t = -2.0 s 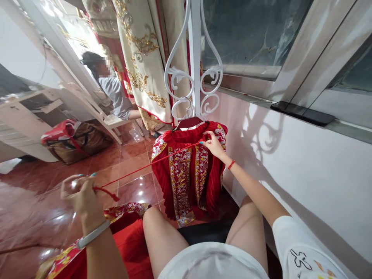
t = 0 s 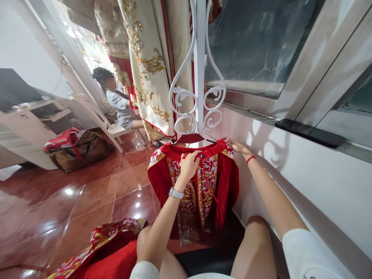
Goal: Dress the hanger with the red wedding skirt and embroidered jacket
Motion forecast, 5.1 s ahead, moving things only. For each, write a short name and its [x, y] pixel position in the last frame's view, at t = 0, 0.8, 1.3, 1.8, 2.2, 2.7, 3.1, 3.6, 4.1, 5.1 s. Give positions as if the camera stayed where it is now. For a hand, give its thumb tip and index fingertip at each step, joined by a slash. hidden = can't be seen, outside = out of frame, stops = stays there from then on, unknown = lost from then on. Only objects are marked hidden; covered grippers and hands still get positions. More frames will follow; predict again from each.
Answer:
left hand: [199, 157]/[203, 151] [202, 202]/[203, 196] [121, 226]/[113, 225] [165, 203]/[164, 196] [201, 163]/[208, 153] [195, 161]/[199, 157] [194, 160]/[199, 156] [190, 161]/[191, 161] [200, 169]/[198, 176] [191, 162]/[194, 155]

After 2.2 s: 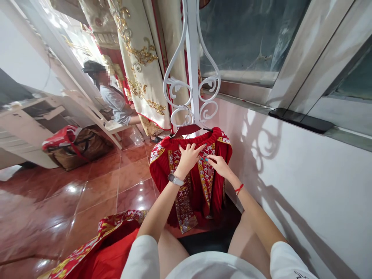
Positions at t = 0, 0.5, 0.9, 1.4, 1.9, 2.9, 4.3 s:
left hand: [198, 154]/[204, 145] [192, 153]/[196, 148] [191, 152]/[196, 148] [186, 153]/[188, 153] [196, 160]/[195, 167] [187, 154]/[190, 147] [178, 150]/[180, 150]
right hand: [207, 159]/[203, 160] [213, 150]/[213, 156] [207, 148]/[205, 151] [209, 154]/[206, 156] [194, 152]/[195, 158] [210, 147]/[206, 147] [205, 142]/[202, 146]

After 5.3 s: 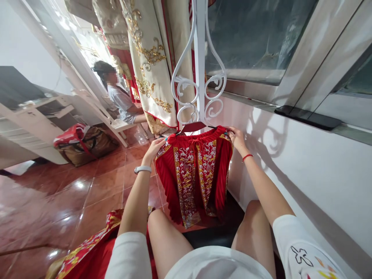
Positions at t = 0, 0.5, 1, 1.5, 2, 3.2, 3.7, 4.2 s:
red embroidered skirt: [195, 174] [196, 170] [195, 170] [196, 169] [195, 169] [203, 172] [204, 169] [206, 167]
red and gold embroidered jacket: [96, 252] [96, 252] [96, 252] [96, 252] [96, 252] [96, 252] [105, 269] [98, 256]
left hand: [167, 140]/[168, 141] [170, 139]/[171, 139] [171, 143]/[169, 139] [168, 145]/[168, 140] [168, 145]/[169, 138] [180, 184]/[182, 185] [89, 265]/[58, 278] [63, 238]/[61, 234]
right hand: [227, 132]/[223, 130] [219, 132]/[219, 126] [220, 126]/[219, 131] [220, 129]/[218, 129] [220, 143]/[221, 136] [225, 184]/[226, 184] unknown

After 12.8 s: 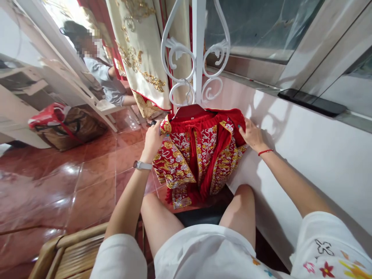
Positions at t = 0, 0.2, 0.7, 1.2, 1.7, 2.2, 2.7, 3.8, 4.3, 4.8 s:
red and gold embroidered jacket: [177, 159] [181, 156] [183, 159] [183, 160] [186, 147] [187, 145] [186, 143] [188, 149] [187, 152] [190, 148]
right hand: [241, 125]/[241, 117] [242, 119]/[240, 112] [225, 147]/[221, 132] [222, 151]/[217, 140] [216, 167]/[215, 154] [209, 171]/[209, 158] [203, 171]/[205, 160] [210, 176]/[212, 169] [204, 184]/[205, 183] unknown

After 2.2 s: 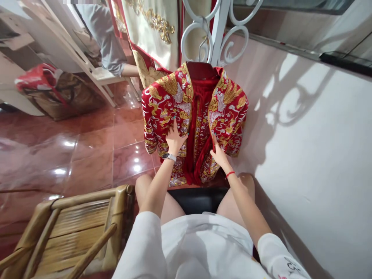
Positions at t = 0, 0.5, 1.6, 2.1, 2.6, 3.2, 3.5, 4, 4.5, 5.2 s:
red and gold embroidered jacket: [192, 120] [190, 118] [191, 126] [189, 131] [193, 128] [196, 128] [196, 128] [196, 124] [197, 117] [198, 120]
left hand: [184, 132]/[173, 119] [186, 128]/[173, 115] [173, 150]/[166, 145] [183, 159]/[181, 159] [183, 157]/[181, 157] [198, 175]/[195, 174] [199, 176]/[197, 174] stops
right hand: [212, 151]/[214, 137] [206, 151]/[208, 140] [212, 156]/[215, 151] [204, 165]/[205, 165] unknown

